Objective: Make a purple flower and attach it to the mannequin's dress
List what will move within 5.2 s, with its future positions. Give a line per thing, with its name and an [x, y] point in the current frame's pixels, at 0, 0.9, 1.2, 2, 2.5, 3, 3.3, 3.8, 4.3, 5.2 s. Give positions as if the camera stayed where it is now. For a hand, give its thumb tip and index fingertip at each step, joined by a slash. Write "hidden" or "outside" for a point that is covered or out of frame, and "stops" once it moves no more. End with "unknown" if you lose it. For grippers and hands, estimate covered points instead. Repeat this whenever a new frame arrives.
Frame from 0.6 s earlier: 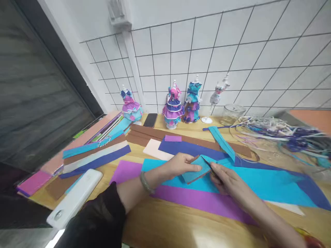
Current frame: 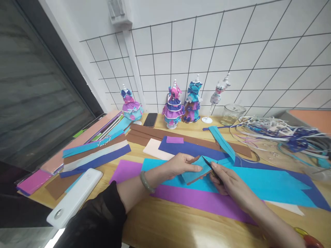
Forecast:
small purple paper rectangle: [175, 140] [175, 140] [175, 140] [183, 138] [189, 138] [185, 156] [190, 158] [185, 161] stops
stack of teal and brown paper pieces: [195, 172] [197, 172] [192, 166] [194, 171] [186, 155] [184, 154] [188, 158] [185, 150] [187, 150] [192, 158]
yellow-handled thread snips: [210, 166] [210, 165] [212, 163] [220, 167] [227, 170] stops
left hand: [204, 170]/[206, 171] [205, 171]/[207, 172] [199, 162]/[200, 164] [197, 172]/[200, 168] [190, 152]/[192, 152] [188, 149]/[190, 149] [192, 154]/[192, 156] [191, 152]/[193, 152] [193, 153]/[194, 154] [194, 154]/[197, 154]
right hand: [211, 163]/[218, 182] [211, 162]/[219, 180] [212, 165]/[209, 162] unknown

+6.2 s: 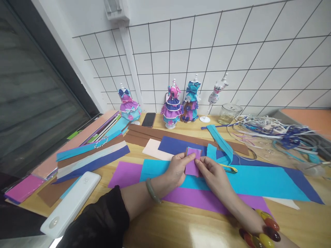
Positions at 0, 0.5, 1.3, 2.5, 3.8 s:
small purple paper rectangle: [193, 162] [192, 162] [187, 156] stops
stack of teal and brown paper pieces: [193, 160] [192, 160] [187, 155] stops
left hand: [197, 155]/[197, 154] [196, 156]/[197, 155] [191, 151]/[194, 149] [191, 151]/[194, 152] [190, 148]/[193, 149]

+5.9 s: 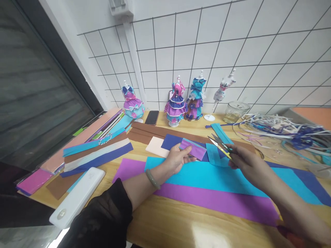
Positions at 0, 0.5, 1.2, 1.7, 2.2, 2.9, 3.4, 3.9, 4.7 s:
yellow-handled thread snips: [222, 147] [213, 152] [210, 153] [208, 152] stops
right hand: [230, 153]/[224, 146] [215, 158]/[212, 157] [212, 159]/[210, 159] [212, 159]/[209, 159] [211, 159]/[208, 159] [212, 159]/[208, 160] [211, 159]/[208, 160] [212, 158]/[209, 161] [210, 159]/[207, 159]

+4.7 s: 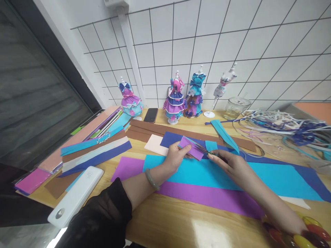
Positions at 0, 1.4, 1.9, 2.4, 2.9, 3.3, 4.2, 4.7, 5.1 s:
left hand: [193, 144]/[191, 147] [193, 145]/[191, 148] [195, 147]/[194, 149] [195, 147]/[194, 148] [194, 147]/[194, 149] [196, 148]/[195, 149] [197, 150]/[196, 149] stops

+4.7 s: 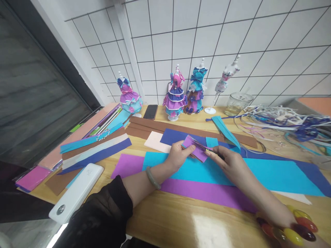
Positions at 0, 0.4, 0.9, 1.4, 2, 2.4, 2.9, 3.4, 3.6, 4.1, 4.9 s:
small purple paper rectangle: [196, 149] [196, 149] [196, 149] [196, 149] [198, 153] [199, 153] [199, 153] stops
stack of teal and brown paper pieces: [196, 149] [196, 149] [196, 149] [196, 149] [198, 154] [198, 154] [199, 155] stops
yellow-handled thread snips: [205, 148] [205, 147] [206, 147] [205, 148] [205, 148] [205, 148] [206, 149] [206, 148] [206, 149] [205, 148] [215, 149]
left hand: [198, 146]/[196, 146] [199, 146]/[197, 146] [199, 146]/[196, 147] [198, 146]/[197, 146] [201, 150]/[199, 150] [202, 150]/[201, 149] [202, 150]/[200, 150] [202, 150]/[200, 150] [202, 151]/[201, 150] stops

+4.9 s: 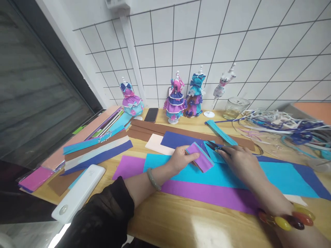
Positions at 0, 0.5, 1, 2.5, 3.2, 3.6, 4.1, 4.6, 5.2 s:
small purple paper rectangle: [200, 157] [202, 163] [204, 159] [199, 158] [198, 157] [198, 156] [197, 155] [195, 153] [197, 150]
stack of teal and brown paper pieces: [200, 157] [202, 164] [204, 159] [199, 158] [198, 156] [198, 156] [197, 155] [196, 153] [197, 149]
yellow-handled thread snips: [212, 150] [219, 151] stops
left hand: [201, 155]/[200, 154] [206, 161]/[205, 155] [200, 151]/[200, 158] [198, 151]/[197, 145] [196, 149]/[195, 143] [200, 152]/[198, 149] [200, 151]/[198, 153] [199, 150]/[197, 150] [200, 152]/[198, 150]

